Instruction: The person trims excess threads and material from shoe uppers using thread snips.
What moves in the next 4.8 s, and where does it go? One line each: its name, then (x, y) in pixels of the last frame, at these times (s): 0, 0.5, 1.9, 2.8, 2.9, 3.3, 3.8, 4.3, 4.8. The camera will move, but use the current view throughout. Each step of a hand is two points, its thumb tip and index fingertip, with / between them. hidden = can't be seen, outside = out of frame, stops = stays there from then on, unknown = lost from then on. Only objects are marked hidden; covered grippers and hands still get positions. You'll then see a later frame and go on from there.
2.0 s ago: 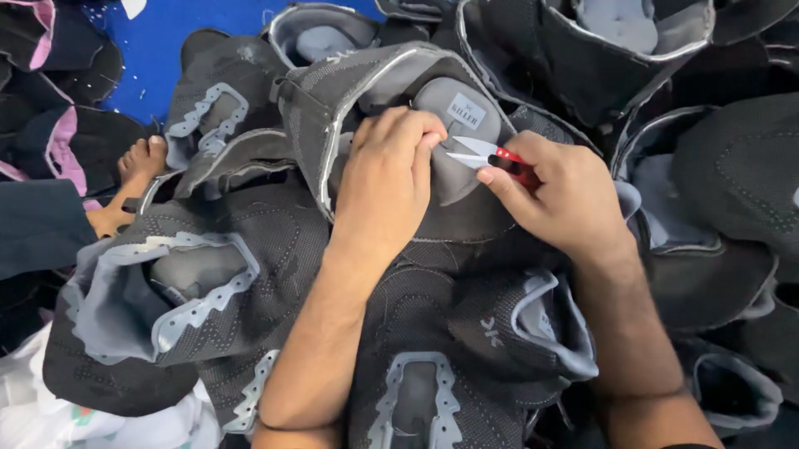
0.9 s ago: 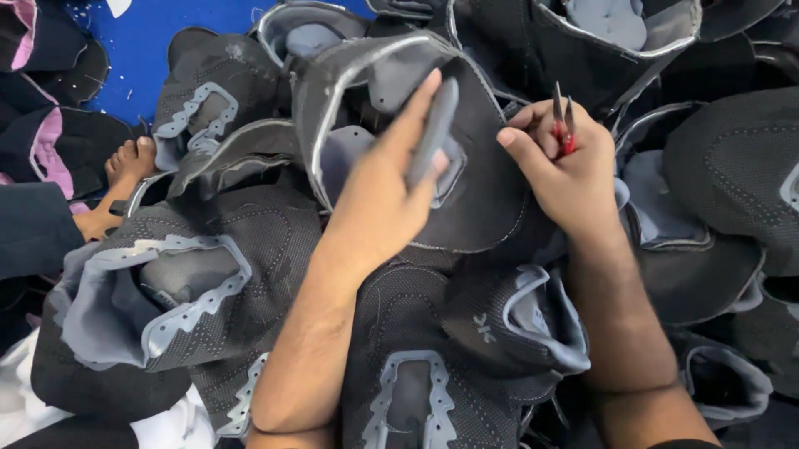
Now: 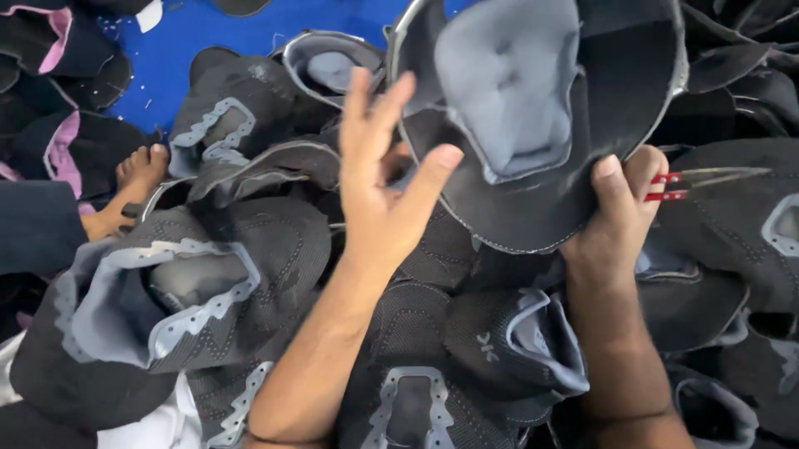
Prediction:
red-handled thread snips: (689, 182) (618, 201) (537, 199) (621, 154) (593, 186) (597, 182) (597, 174) (615, 160) (617, 175)
black and grey shoe upper: (537, 112) (446, 89) (531, 114) (526, 104) (503, 125) (499, 124) (500, 137) (391, 104) (419, 102)
left hand: (450, 152)/(405, 85) (429, 144)/(411, 119) (486, 192)/(481, 165) (468, 186)/(463, 163) (452, 173)/(438, 151) (410, 142)/(413, 99) (493, 219)/(483, 120) (427, 168)/(377, 78) (437, 180)/(402, 87)
right hand: (602, 164)/(625, 201) (601, 209)/(594, 183) (515, 202)/(541, 194) (590, 158)/(608, 125) (549, 179)/(559, 153) (546, 173)/(538, 142) (538, 170)/(529, 156) (607, 168)/(561, 158) (556, 162)/(557, 168)

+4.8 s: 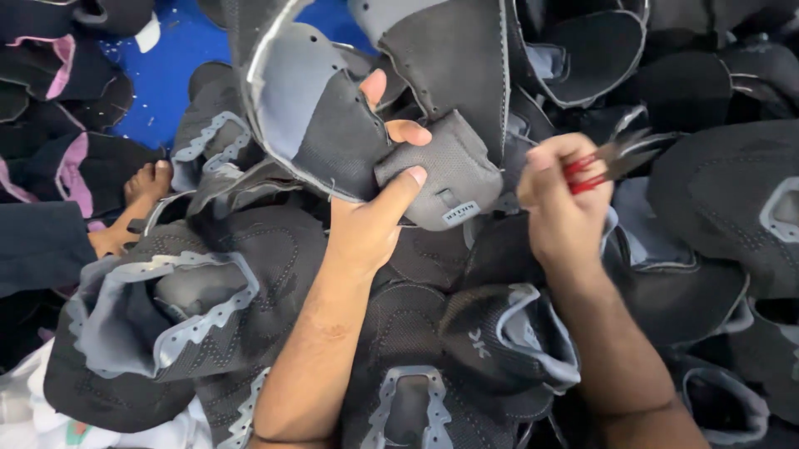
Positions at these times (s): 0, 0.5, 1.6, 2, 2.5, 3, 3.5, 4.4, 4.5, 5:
red-handled thread snips: (602, 165) (602, 173) (606, 153) (546, 148) (503, 196) (491, 185) (477, 195) (611, 126) (603, 124) (618, 186)
black and grey shoe upper: (393, 106) (399, 105) (459, 139) (465, 136) (460, 143) (456, 145) (459, 147) (471, 148) (466, 152) (451, 237)
left hand: (418, 181)/(375, 92) (417, 188)/(385, 84) (392, 166)/(340, 67) (461, 216)/(453, 174) (442, 189)/(439, 184) (421, 218)/(411, 180) (424, 201)/(415, 193) (381, 123)/(375, 119) (413, 150)/(390, 119) (391, 187)/(416, 144)
right hand: (540, 155)/(541, 161) (551, 165)/(554, 154) (554, 153)/(548, 116) (504, 148)/(531, 97) (497, 217)/(530, 206) (477, 199)/(509, 194) (464, 209)/(500, 201) (568, 122)/(584, 143) (554, 124)/(571, 144) (652, 210)/(589, 177)

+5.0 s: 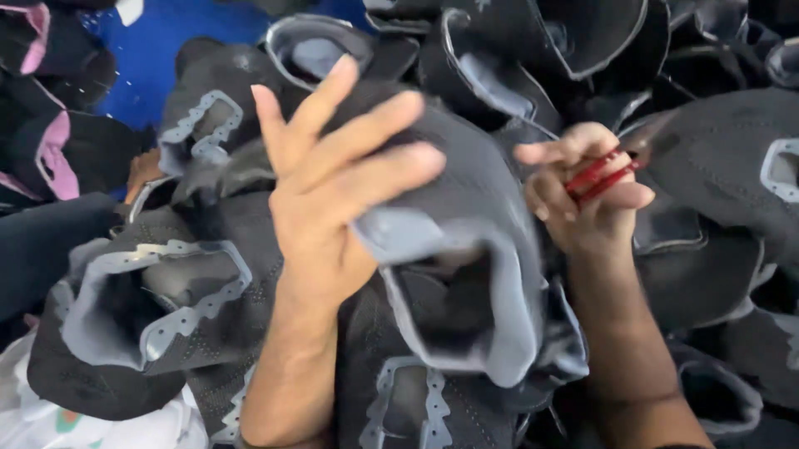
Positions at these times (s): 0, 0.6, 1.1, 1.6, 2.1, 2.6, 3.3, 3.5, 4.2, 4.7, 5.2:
red-handled thread snips: (612, 168) (594, 184) (567, 162) (524, 170) (618, 142) (672, 119) (662, 115) (673, 149) (548, 181) (579, 222) (538, 172)
black and grey shoe upper: (443, 224) (569, 75) (348, 113) (383, 113) (394, 145) (460, 206) hidden hidden hidden hidden hidden
black and grey shoe upper: hidden (467, 186) (467, 186) (467, 186) hidden hidden (487, 175) (503, 172) (457, 172) (444, 157) (365, 92)
left hand: (378, 173)/(405, 126) (462, 190)/(338, 63) (414, 169)/(385, 127) (451, 203)/(450, 153) (371, 194)/(385, 138) (324, 168)/(360, 116) (469, 199)/(444, 161) (485, 213)/(449, 196) (466, 178)/(390, 194) (376, 91)/(347, 133) (339, 130)/(339, 86)
right hand: (647, 193)/(582, 160) (633, 141)/(613, 110) (578, 136)/(552, 151) (516, 191)/(516, 172) (654, 155)/(603, 150) (706, 137)/(624, 138) (704, 129)/(622, 134) (734, 157)/(646, 147) (518, 149)/(518, 183) (548, 220)/(570, 245) (548, 171)/(497, 176)

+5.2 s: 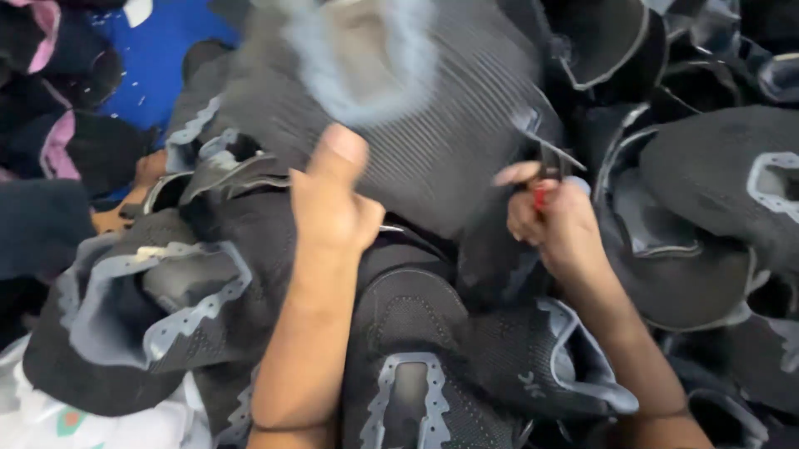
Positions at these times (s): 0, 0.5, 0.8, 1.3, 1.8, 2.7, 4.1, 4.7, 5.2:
red-handled thread snips: (547, 181) (608, 169) (551, 166) (534, 179) (514, 188) (518, 195) (592, 189) (573, 194) (599, 173)
black and grey shoe upper: (381, 100) (484, 122) (445, 98) (493, 116) (483, 119) (479, 129) (442, 123) (461, 130) (462, 136)
left hand: (354, 136)/(355, 95) (420, 148)/(430, 119) (397, 139)/(378, 99) (437, 156)/(435, 122) (444, 154)/(447, 136) (452, 159)/(452, 145) (363, 136)/(382, 101) (392, 151)/(416, 119) (363, 133)/(414, 112)
right hand: (557, 180)/(506, 185) (570, 156)/(570, 128) (536, 173)/(553, 172) (510, 190)/(537, 190) (494, 202)/(520, 198) (502, 208)/(514, 203) (542, 172)/(581, 162) (534, 187)/(562, 168) (550, 162)/(570, 141)

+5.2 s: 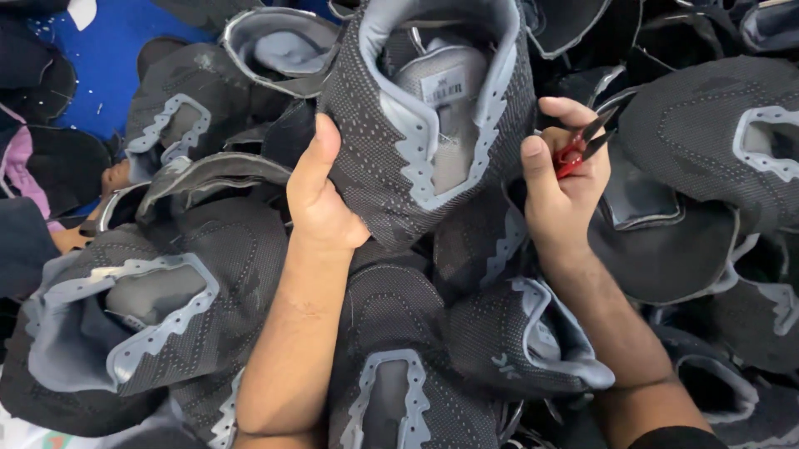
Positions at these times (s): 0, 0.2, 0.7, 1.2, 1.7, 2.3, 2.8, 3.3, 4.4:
red-handled thread snips: (581, 147) (582, 145) (560, 192) (615, 144) (574, 168) (609, 144) (492, 154) hidden (561, 149)
black and grey shoe upper: (431, 118) (431, 119) (406, 104) (507, 113) (470, 126) (385, 87) (302, 94) hidden (309, 100)
left hand: (322, 123)/(376, 96) (322, 117)/(371, 90) (379, 158)/(373, 131) (393, 163)/(381, 116) (327, 153)/(398, 134) (445, 155)/(427, 101) (408, 123)/(374, 87) (455, 84)/(455, 18) (405, 160)/(379, 131)
right hand: (528, 138)/(549, 114) (532, 136)/(552, 117) (507, 211)/(538, 126) (576, 159)/(515, 132) (520, 178)/(501, 139) (643, 159)/(601, 117) (475, 170)/(489, 155) (527, 127)/(523, 119) (556, 153)/(555, 148)

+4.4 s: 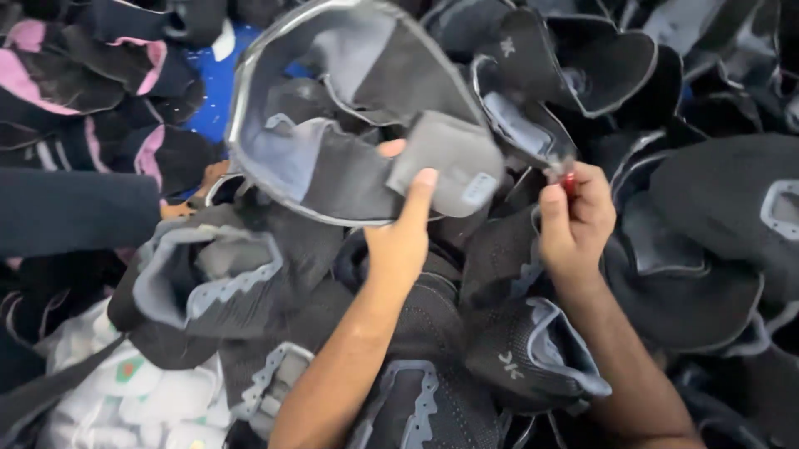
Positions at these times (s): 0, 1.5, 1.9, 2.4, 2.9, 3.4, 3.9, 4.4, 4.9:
red-handled thread snips: (566, 178) (505, 198) (501, 193) (500, 203) (548, 231) (546, 226) (498, 194) stops
black and grey shoe upper: (362, 118) (387, 138) (347, 134) (371, 136) (361, 134) (394, 142) (357, 135) (377, 135) (370, 138)
left hand: (432, 172)/(413, 147) (463, 194)/(437, 157) (421, 170)/(391, 142) (439, 180)/(408, 143) (439, 175)/(408, 147) (459, 195)/(445, 158) (440, 175)/(399, 136) (458, 192)/(414, 143) (458, 194)/(409, 140)
right hand: (561, 181)/(560, 178) (491, 212)/(515, 218) (484, 205)/(507, 202) (476, 215)/(505, 208) (514, 219)/(537, 198) (498, 220)/(502, 223) (488, 206)/(507, 206) stops

